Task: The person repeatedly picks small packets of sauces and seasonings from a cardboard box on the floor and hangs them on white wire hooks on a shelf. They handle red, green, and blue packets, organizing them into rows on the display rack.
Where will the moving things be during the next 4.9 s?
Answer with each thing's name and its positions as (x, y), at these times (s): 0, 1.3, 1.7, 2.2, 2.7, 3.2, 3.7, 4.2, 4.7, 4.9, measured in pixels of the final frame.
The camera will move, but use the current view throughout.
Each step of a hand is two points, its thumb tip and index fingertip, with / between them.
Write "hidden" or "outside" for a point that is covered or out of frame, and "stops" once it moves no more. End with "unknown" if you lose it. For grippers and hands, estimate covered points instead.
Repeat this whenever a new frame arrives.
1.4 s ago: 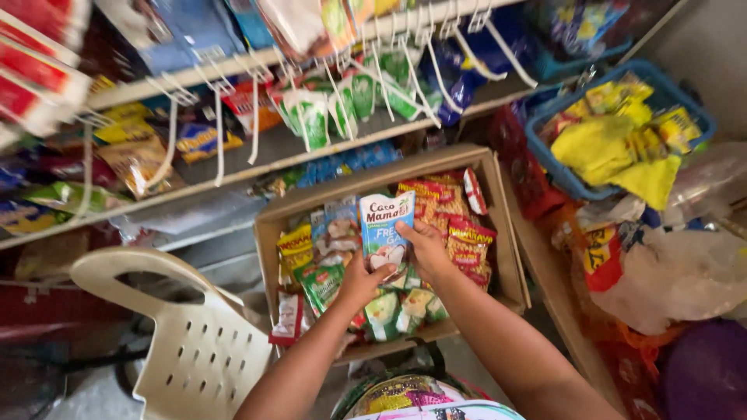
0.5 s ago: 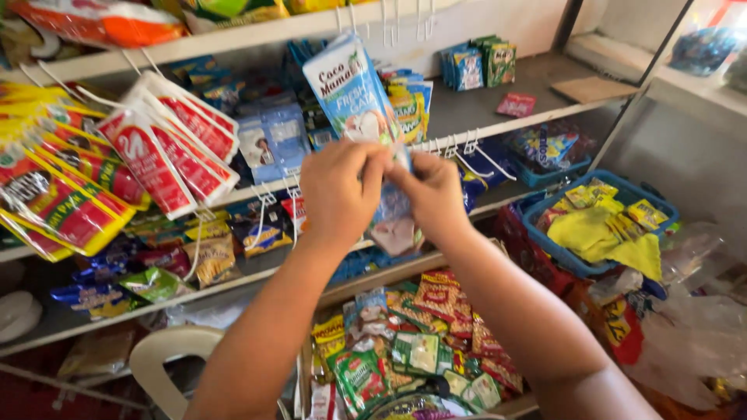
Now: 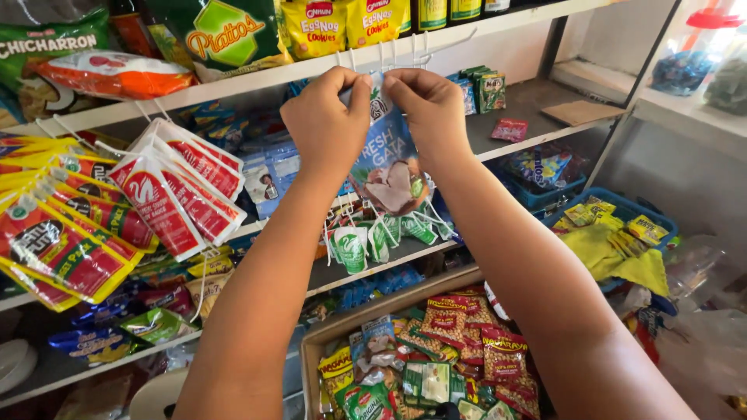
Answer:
blue Coco Mama pouch: (385, 152) (370, 155) (368, 135) stops
blue Coco Mama pouch: (381, 341) (381, 341) (381, 341) (370, 337) (361, 335) (355, 348) (387, 392) (404, 349) (400, 296) (402, 269)
left hand: (366, 76)/(357, 87) (355, 133)/(349, 120) (379, 190)/(382, 177) (402, 306)/(402, 296) (371, 367)/(361, 348) (366, 365)/(363, 366) (395, 418)/(375, 395) (414, 396)/(404, 378) (387, 269)/(381, 268) (386, 232)/(377, 229)
right hand: (390, 81)/(385, 80) (377, 116)/(379, 110) (388, 160)/(389, 155) (409, 292)/(409, 291) (401, 364)/(402, 369) (393, 381)/(390, 380) (400, 382)/(392, 391) (412, 341)/(411, 336) (411, 280)/(410, 276) (416, 221)/(410, 221)

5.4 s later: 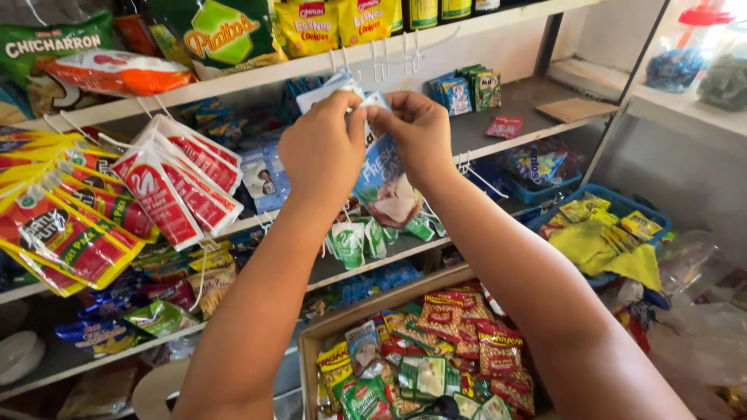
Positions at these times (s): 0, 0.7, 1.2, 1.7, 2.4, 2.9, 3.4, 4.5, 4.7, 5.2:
blue Coco Mama pouch: (383, 169) (373, 141) (374, 155) (368, 149) (385, 193) stops
blue Coco Mama pouch: (364, 348) (364, 348) (364, 348) (364, 348) (364, 348) (358, 342) (352, 336) (372, 398) (374, 402) (399, 339)
left hand: (365, 109)/(355, 109) (354, 73)/(342, 85) (353, 85)/(343, 95) (357, 131)/(353, 118) (359, 166)/(351, 139) (378, 258)/(379, 249) (375, 362)/(373, 350) outside outside (389, 398)/(399, 381)
right hand: (372, 109)/(373, 106) (368, 73)/(366, 73) (372, 88)/(372, 75) (374, 119)/(370, 90) (386, 152)/(380, 127) (387, 255)/(380, 241) (394, 363)/(386, 349) (383, 389)/(374, 405) (379, 412)/(381, 414) (411, 328)/(404, 327)

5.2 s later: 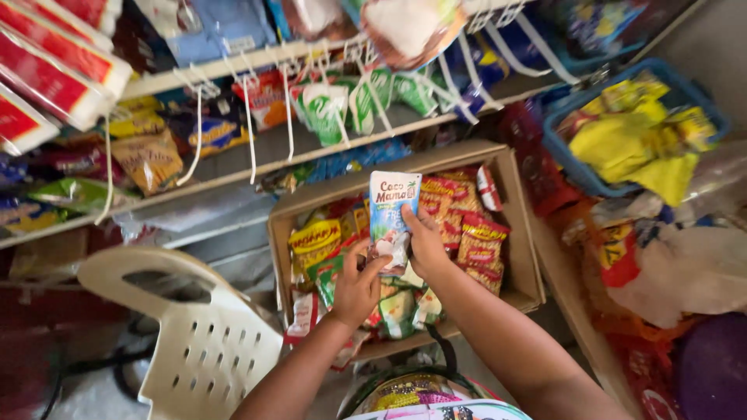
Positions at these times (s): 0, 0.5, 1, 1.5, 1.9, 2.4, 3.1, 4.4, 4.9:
blue Coco Mama pouch: (313, 16) (313, 16) (313, 16) hidden hidden hidden outside outside outside
blue Coco Mama pouch: (409, 26) (409, 26) (409, 26) hidden hidden hidden outside hidden hidden
blue Coco Mama pouch: (392, 219) (438, 208) (485, 58) outside outside outside outside outside outside
left hand: (375, 272)/(388, 258) (440, 172)/(435, 145) outside outside outside outside outside outside outside
right hand: (406, 207)/(397, 205) (430, 193)/(432, 192) outside outside outside outside outside outside outside

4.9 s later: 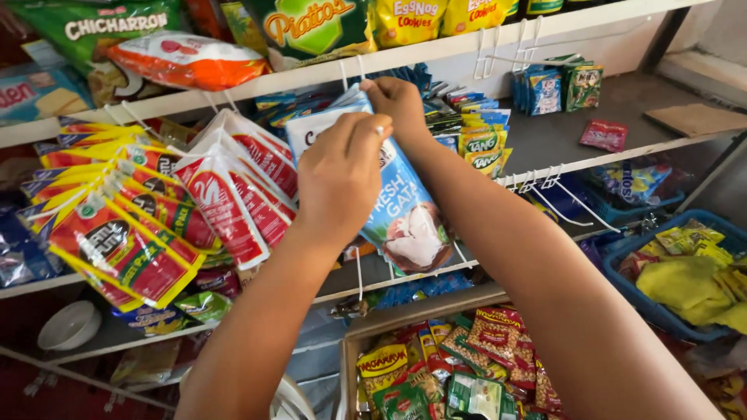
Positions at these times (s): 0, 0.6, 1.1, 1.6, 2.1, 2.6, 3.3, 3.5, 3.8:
blue Coco Mama pouch: (303, 136) (250, 122) (252, 123) (261, 135) (260, 136) hidden hidden hidden hidden
blue Coco Mama pouch: (394, 198) (344, 183) (344, 191) (351, 194) (338, 186) (337, 192) hidden hidden hidden
white wire hook: (353, 72) (299, 76) (303, 72) (308, 78) (312, 87) hidden hidden hidden hidden
green Del Monte tomato sauce pouch: (403, 404) (403, 404) (403, 404) (403, 404) (403, 404) (403, 404) (400, 377) (399, 371) (395, 385)
green and cream seasoning sachet strip: (475, 397) (475, 397) (475, 397) (475, 397) (475, 397) (475, 397) (475, 397) (475, 397) (461, 372)
left hand: (383, 138)/(384, 128) (312, 111)/(307, 111) (313, 120)/(308, 117) (318, 132)/(313, 126) (327, 146)/(310, 125) (432, 253)/(435, 246) (434, 355)/(429, 347) (416, 388)/(403, 376) (404, 405)/(363, 409)
right hand: (361, 84)/(375, 105) (318, 87)/(328, 104) (324, 82)/(331, 92) (329, 92)/(333, 111) (390, 140)/(381, 138) (444, 239)/(439, 251) (473, 364)/(467, 360) (473, 395)/(460, 381) (483, 418)/(465, 390)

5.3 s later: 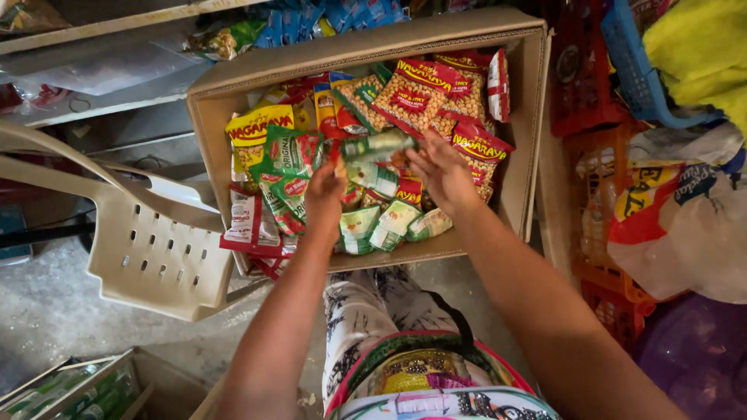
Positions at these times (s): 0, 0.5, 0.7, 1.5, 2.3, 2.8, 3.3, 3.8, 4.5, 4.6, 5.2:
green Del Monte tomato sauce pouch: (286, 201) (286, 201) (286, 201) (286, 201) (266, 195) (281, 265) hidden hidden hidden hidden hidden
green and cream seasoning sachet strip: (376, 160) (405, 179) stops
green and cream seasoning sachet: (430, 225) (430, 225) (421, 227) (432, 169) (455, 178) stops
left hand: (343, 180)/(333, 165) (358, 237)/(331, 215) (367, 226)/(353, 214) (301, 218)/(268, 216) (316, 207)/(307, 205) (303, 208)/(306, 191) (60, 100)/(64, 43) unknown
right hand: (431, 145)/(426, 131) (431, 234)/(423, 207) (432, 224)/(427, 210) (390, 204)/(385, 191) (359, 222)/(354, 213) (334, 172)/(327, 165) (380, 76)/outside unknown

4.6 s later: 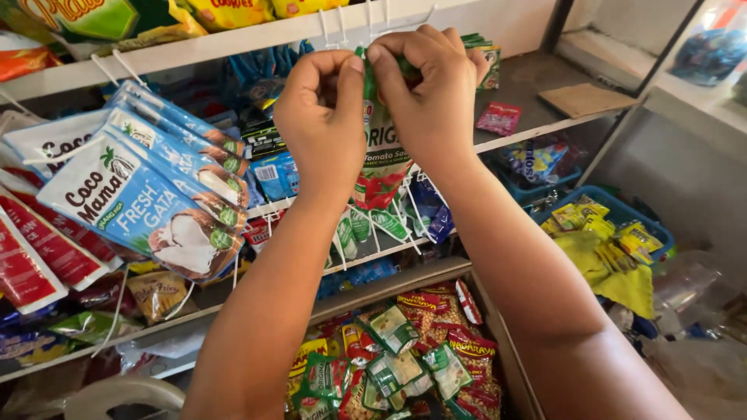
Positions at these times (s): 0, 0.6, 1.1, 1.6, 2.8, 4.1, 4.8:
green Del Monte tomato sauce pouch: (383, 138) (377, 139) (370, 109) (348, 103) hidden hidden hidden
green Del Monte tomato sauce pouch: (323, 380) (323, 380) (323, 380) (323, 380) (323, 380) (298, 362) (304, 331)
left hand: (356, 60)/(356, 67) (349, 63)/(352, 74) (338, 57)/(332, 68) (318, 102)/(314, 112) (321, 161)/(309, 155) (285, 380)/(280, 386) (305, 331)/(301, 326)
right hand: (375, 54)/(377, 57) (369, 62)/(370, 64) (380, 96)/(418, 66) (363, 113)/(365, 124) (357, 181)/(355, 182) (312, 368)/(312, 367) (310, 319)/(309, 304)

